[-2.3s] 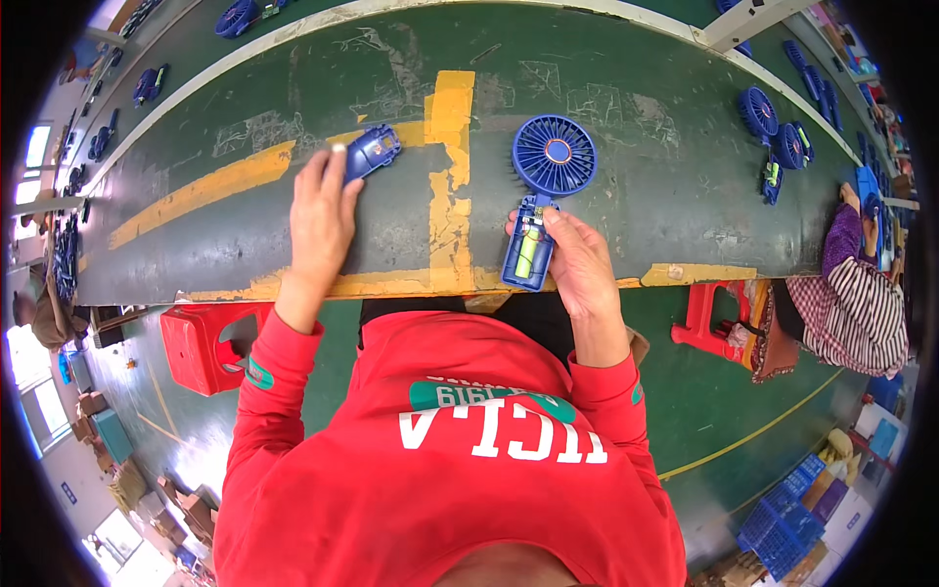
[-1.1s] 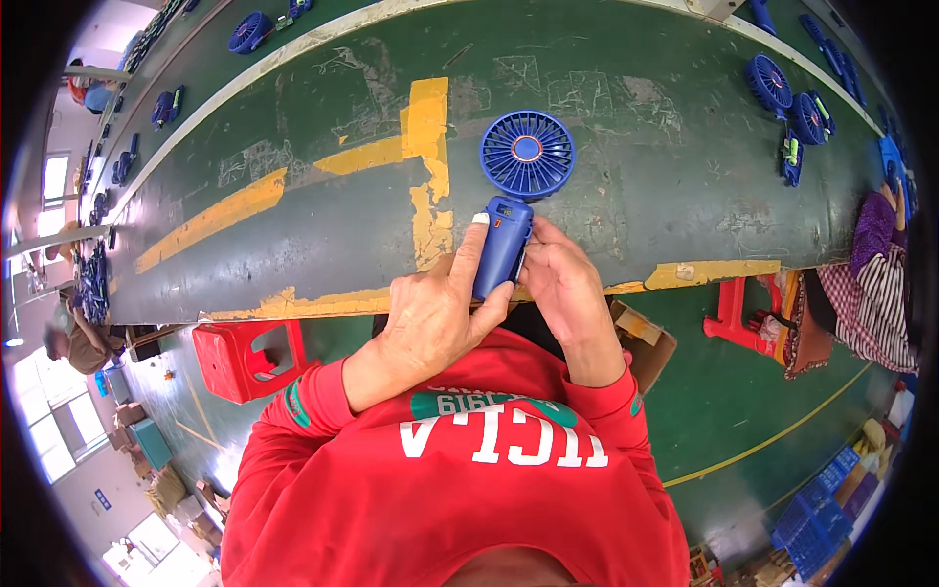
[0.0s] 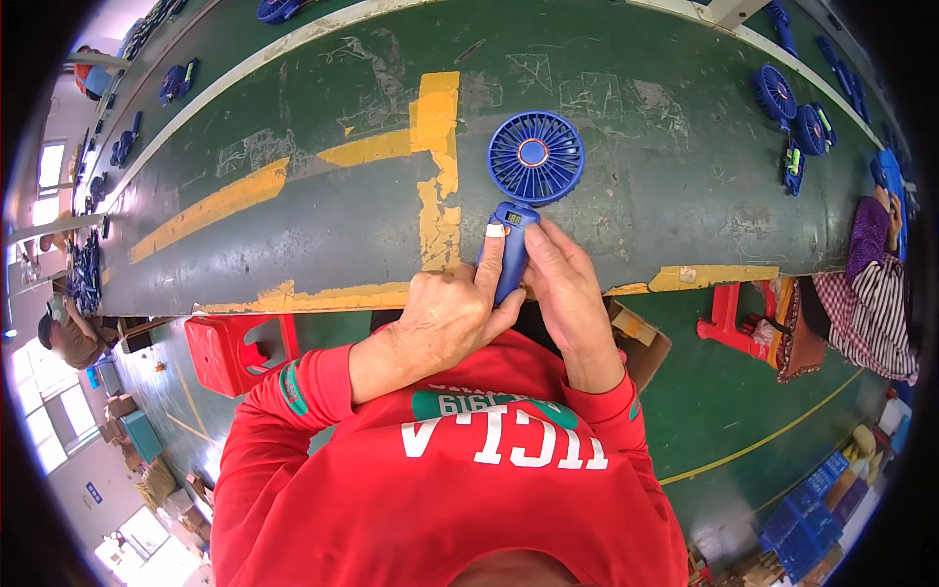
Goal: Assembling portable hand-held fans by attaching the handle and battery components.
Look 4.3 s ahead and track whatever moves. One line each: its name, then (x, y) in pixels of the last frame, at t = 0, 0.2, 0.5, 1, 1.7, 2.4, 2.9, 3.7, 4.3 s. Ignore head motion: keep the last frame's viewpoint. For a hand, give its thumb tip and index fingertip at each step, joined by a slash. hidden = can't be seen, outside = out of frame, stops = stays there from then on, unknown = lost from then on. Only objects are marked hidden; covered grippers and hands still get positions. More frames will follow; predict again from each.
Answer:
blue hand-held fan: (527, 191) (534, 194) (551, 199) (571, 221) outside outside outside outside hidden
blue handle cover: (509, 252) (514, 254) (510, 250) (522, 269) outside outside outside outside hidden
blue hand-held fan: (282, 9) (282, 9) (282, 9) (282, 9) (282, 9) outside outside (466, 193) (505, 250)
left hand: (509, 298)/(488, 227) (515, 304)/(492, 234) (518, 279)/(496, 274) (529, 305)/(506, 279) outside outside outside (445, 134)/(468, 112) (510, 208)/(501, 172)
right hand: (533, 232)/(512, 214) (524, 235)/(510, 220) (543, 233)/(526, 206) (544, 253)/(546, 213) (539, 211)/(525, 196) (535, 203)/(519, 192) (558, 198)/(559, 164) (566, 261)/(533, 252) (518, 285)/(506, 272)

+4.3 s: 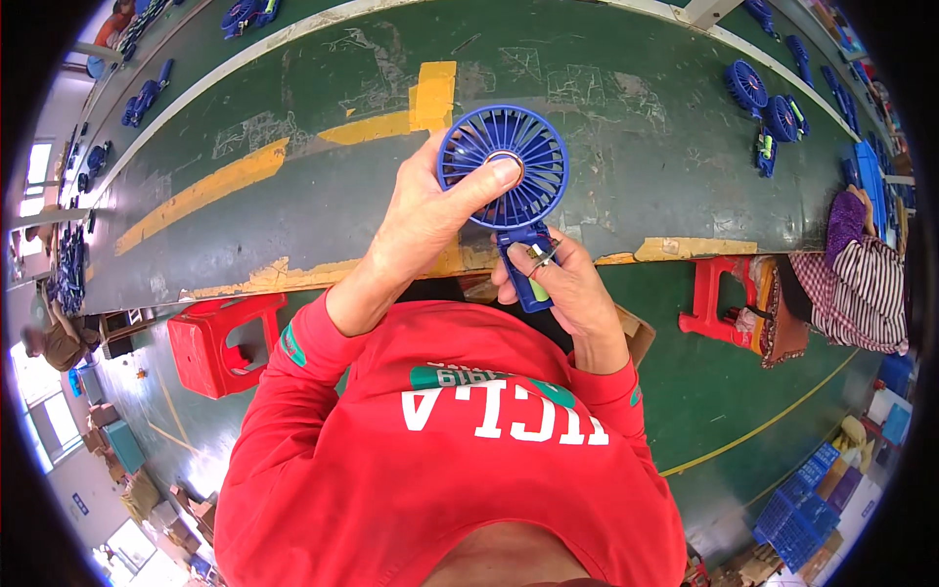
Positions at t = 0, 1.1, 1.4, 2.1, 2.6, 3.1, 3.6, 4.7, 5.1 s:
blue hand-held fan: (511, 194) (523, 182) (522, 178) (522, 181) (521, 181) (520, 180) (519, 178) (524, 179) (519, 173)
left hand: (511, 165)/(499, 142) (520, 221)/(510, 224) (505, 215)/(500, 214) (498, 212)/(490, 212) (495, 210)/(490, 210) (496, 215)/(501, 206) (496, 238)/(519, 202) (497, 214)/(507, 180) (484, 230)/(501, 216)
right hand: (513, 251)/(501, 241) (529, 213)/(512, 219) (548, 200)/(515, 209) (543, 202)/(509, 205) (541, 201)/(513, 206) (538, 205)/(513, 208) (523, 226)/(511, 208) (532, 201)/(512, 206) (532, 197)/(514, 205)

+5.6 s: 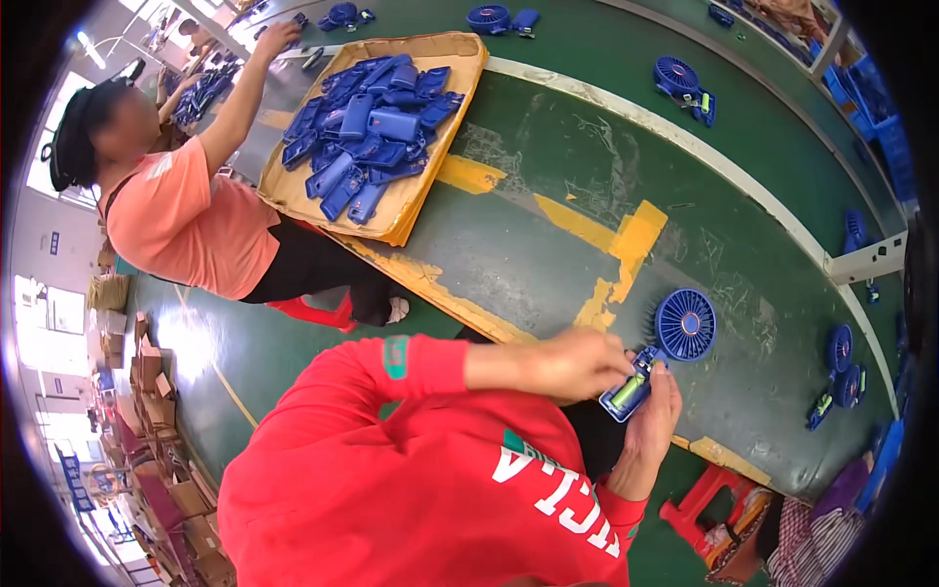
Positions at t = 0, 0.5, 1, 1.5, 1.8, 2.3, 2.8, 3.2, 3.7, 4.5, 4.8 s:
blue handle cover: hidden hidden (575, 260) (623, 294) (623, 294) (623, 294) (623, 294) (623, 296) (593, 314) (631, 368) (629, 368)
left hand: (613, 368)/(618, 363) (381, 115)/(402, 90) (569, 262)/(569, 242) (607, 308)/(613, 291) (626, 361)/(618, 346) (606, 379)/(617, 373) (621, 357)/(628, 347) (595, 293)/(627, 271) (565, 325)/(574, 291) (608, 391)/(623, 330) (602, 388)/(619, 332)
right hand: (661, 365)/(650, 359) (657, 352)/(640, 342) (656, 356)/(641, 346) (654, 354)/(640, 344) (654, 356)/(641, 347) (653, 355)/(640, 345) (655, 356)/(644, 348) (656, 355)/(640, 344) (653, 368)/(643, 341) (640, 381)/(642, 338) (635, 381)/(640, 339)

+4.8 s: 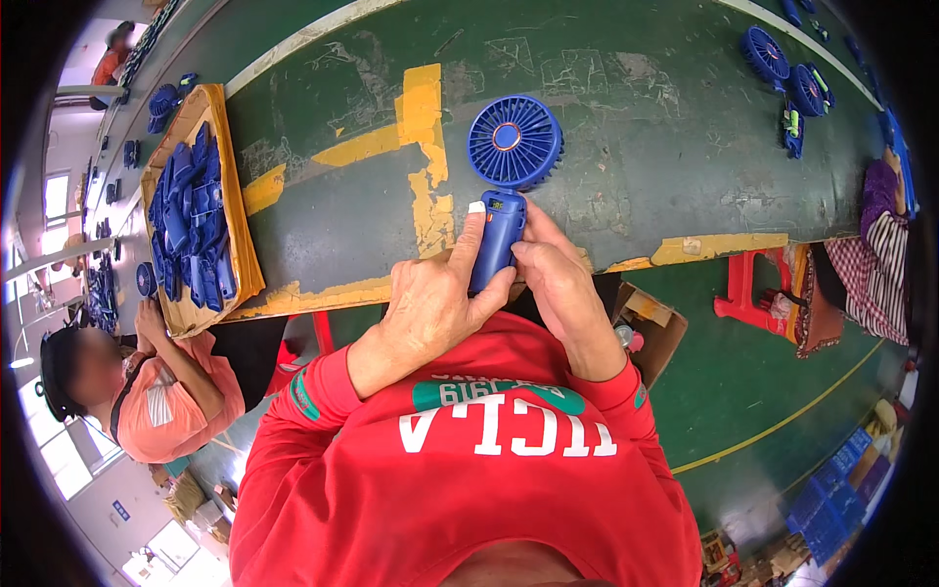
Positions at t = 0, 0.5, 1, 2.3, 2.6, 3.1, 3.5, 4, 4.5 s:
blue hand-held fan: (509, 179) (505, 184) (517, 187) outside outside outside outside hidden hidden
blue handle cover: (497, 241) (497, 244) (499, 243) outside outside outside outside hidden hidden
blue hand-held fan: hidden hidden hidden outside outside outside (488, 92) (439, 164) (493, 213)
left hand: (499, 275)/(470, 211) (500, 282)/(473, 217) (513, 277)/(480, 243) (323, 5)/(301, 2) outside outside (464, 53)/(484, 39) (397, 121)/(433, 107) (490, 173)/(488, 148)
right hand: (523, 245)/(506, 196) (510, 238)/(504, 195) (520, 229)/(510, 199) (512, 211)/(497, 194) (505, 201)/(489, 192) (542, 162)/(561, 113) (532, 206)/(561, 139) (546, 235)/(512, 233) (506, 263)/(498, 256)

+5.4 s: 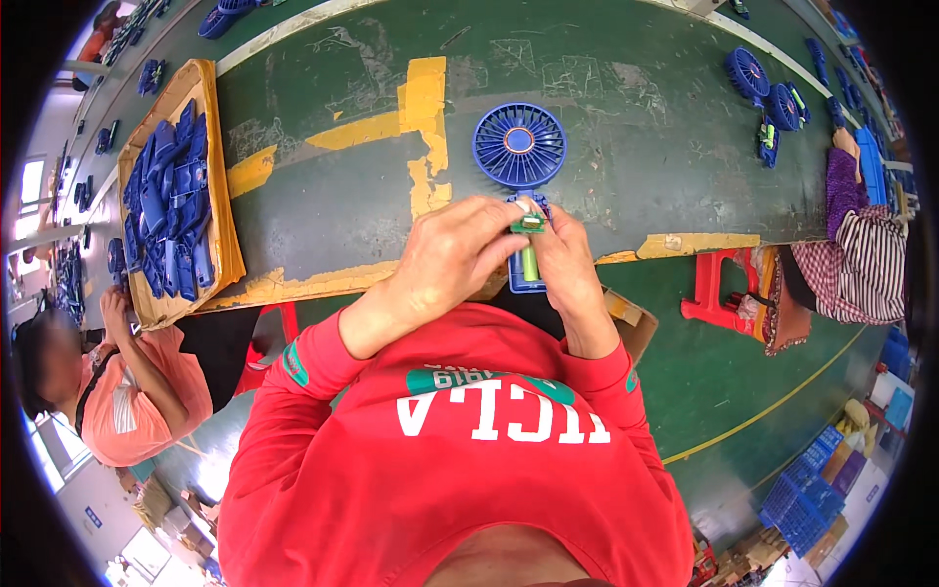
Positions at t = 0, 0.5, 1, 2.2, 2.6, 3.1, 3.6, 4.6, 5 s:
left hand: (515, 245)/(521, 212) (500, 223)/(502, 213) (497, 214)/(499, 208) (500, 215)/(494, 213) (502, 223)/(518, 198) (498, 253)/(527, 210) (503, 245)/(528, 211) (503, 233)/(523, 209) (503, 219)/(517, 204)
right hand: (529, 203)/(513, 214) (523, 207)/(509, 213) (520, 215)/(510, 211) (550, 205)/(518, 207) (549, 209)/(518, 210) (528, 234)/(514, 207) (555, 208)/(528, 208) (538, 219)/(517, 213) (552, 199)/(523, 203)

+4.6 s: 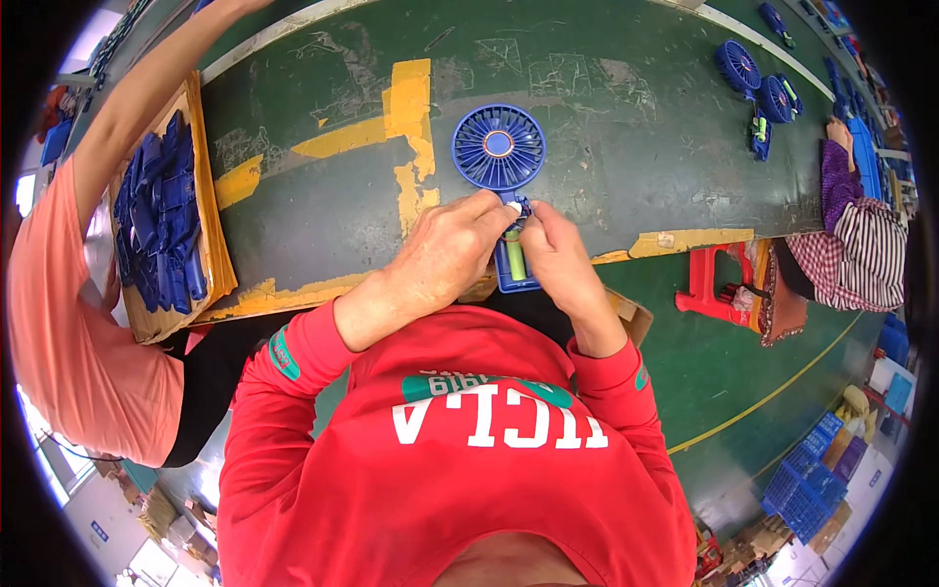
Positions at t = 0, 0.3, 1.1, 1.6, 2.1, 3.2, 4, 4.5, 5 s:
blue hand-held fan: (505, 185) (503, 182) (502, 182) (512, 180) (524, 183) (525, 178) (518, 180) (513, 179) (507, 180)
blue handle cover: hidden hidden hidden hidden hidden hidden (424, 194) (421, 221) (496, 240)
left hand: (493, 237)/(512, 212) (493, 223)/(507, 207) (524, 246)/(531, 238) (495, 246)/(491, 243) (495, 232)/(482, 233) (179, 193)/(181, 159) (422, 218)/(416, 198) (415, 255)/(388, 222) (501, 281)/(470, 207)
right hand: (528, 221)/(507, 216) (542, 201)/(513, 206) (524, 194)/(507, 206) (520, 198)/(508, 206) (527, 202)/(512, 205) (529, 197)/(510, 198) (523, 197)/(504, 202) (521, 199)/(501, 203) (528, 230)/(499, 199)

